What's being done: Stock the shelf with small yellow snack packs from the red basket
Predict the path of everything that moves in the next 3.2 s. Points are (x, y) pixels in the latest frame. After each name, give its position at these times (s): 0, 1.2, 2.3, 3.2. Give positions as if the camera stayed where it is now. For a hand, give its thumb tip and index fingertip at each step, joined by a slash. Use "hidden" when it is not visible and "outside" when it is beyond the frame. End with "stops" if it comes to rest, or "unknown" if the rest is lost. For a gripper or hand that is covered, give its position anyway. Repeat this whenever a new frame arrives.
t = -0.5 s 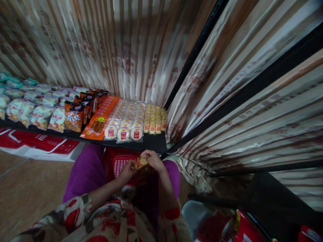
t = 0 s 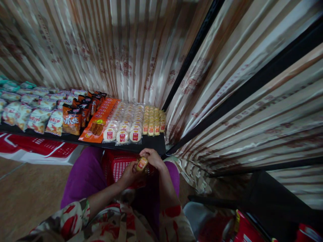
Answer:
small yellow snack pack: (142, 163) (146, 147) (150, 137) (147, 132)
left hand: (142, 171)/(141, 166) (146, 155)/(144, 150) (146, 142)/(148, 139) (146, 139)/(146, 133)
right hand: (143, 155)/(140, 156) (147, 147)/(149, 141) (151, 139)/(152, 135) (149, 138)/(150, 132)

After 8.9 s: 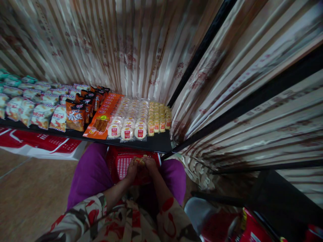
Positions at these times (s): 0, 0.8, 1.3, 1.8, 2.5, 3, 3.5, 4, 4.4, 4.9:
small yellow snack pack: (140, 162) (143, 164) (144, 164) (146, 163) (149, 158) (151, 149) (156, 143) (159, 138) (161, 135) (161, 132)
left hand: (137, 161)/(138, 157) (138, 167)/(139, 167) (143, 166)/(142, 166) (146, 165)/(144, 165) (151, 160)/(148, 160) (152, 153)/(150, 154) (155, 148)/(154, 148) (156, 143)/(156, 142) (155, 139)/(158, 138) (157, 136)/(157, 134)
right hand: (142, 157)/(141, 158) (142, 158)/(143, 159) (142, 155)/(142, 158) (144, 153)/(144, 157) (148, 149)/(146, 149) (154, 146)/(152, 145) (159, 145)/(158, 142) (162, 144)/(162, 139) (162, 141)/(162, 135) (162, 138)/(162, 132)

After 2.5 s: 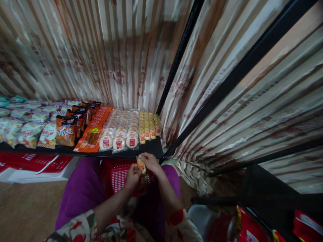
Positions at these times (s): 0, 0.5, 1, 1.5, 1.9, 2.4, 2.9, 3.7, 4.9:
small yellow snack pack: (141, 166) (143, 157) (146, 150) (149, 146) (151, 142) (151, 139) (149, 138) stops
left hand: (143, 167)/(140, 168) (143, 161)/(142, 161) (146, 155)/(146, 155) (148, 150)/(147, 149) (146, 146)/(149, 145) (147, 143)/(148, 141) (147, 143)/(147, 140) (145, 143)/(140, 136) (145, 146)/(142, 138)
right hand: (140, 156)/(139, 158) (145, 153)/(143, 152) (150, 152)/(149, 149) (153, 150)/(152, 145) (153, 148)/(153, 142) (153, 145)/(153, 139) (151, 144)/(151, 137) (151, 146)/(150, 140) (151, 147)/(149, 141)

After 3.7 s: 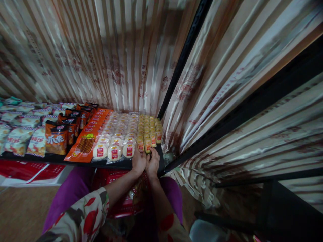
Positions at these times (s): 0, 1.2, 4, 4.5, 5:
left hand: (143, 153)/(138, 144) (143, 157)/(141, 147) (135, 192)/(136, 190) (133, 191)/(133, 191) (129, 191)/(132, 187)
right hand: (150, 156)/(149, 148) (150, 158)/(148, 150) (135, 187)/(133, 184) (139, 185)/(135, 186) (138, 183)/(134, 179)

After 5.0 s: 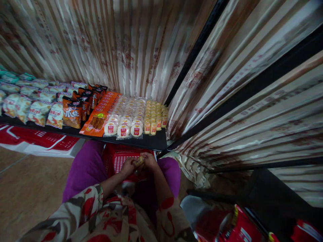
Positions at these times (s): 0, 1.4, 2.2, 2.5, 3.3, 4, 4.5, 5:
small yellow snack pack: (138, 162) (143, 152) (146, 150) (147, 147) (149, 142) (157, 132) (164, 126) (166, 123)
left hand: (135, 165)/(137, 161) (136, 155)/(140, 148) (145, 141)/(142, 145) (143, 138)/(140, 144) (143, 144)/(146, 139) (156, 135)/(154, 135) (164, 128)/(165, 125) (165, 124)/(166, 120)
right hand: (143, 159)/(139, 156) (149, 154)/(149, 149) (152, 152)/(151, 150) (156, 148)/(153, 148) (154, 139)/(153, 137) (161, 139)/(163, 132) (162, 140)/(166, 130) (162, 138)/(165, 129)

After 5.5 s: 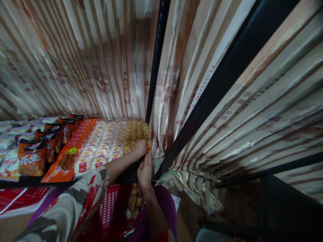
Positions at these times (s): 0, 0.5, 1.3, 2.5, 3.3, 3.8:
left hand: (147, 146)/(149, 141) (146, 144)/(146, 140) (141, 160)/(143, 155) (129, 166)/(133, 158) (137, 159)/(139, 156) (137, 156)/(139, 156)

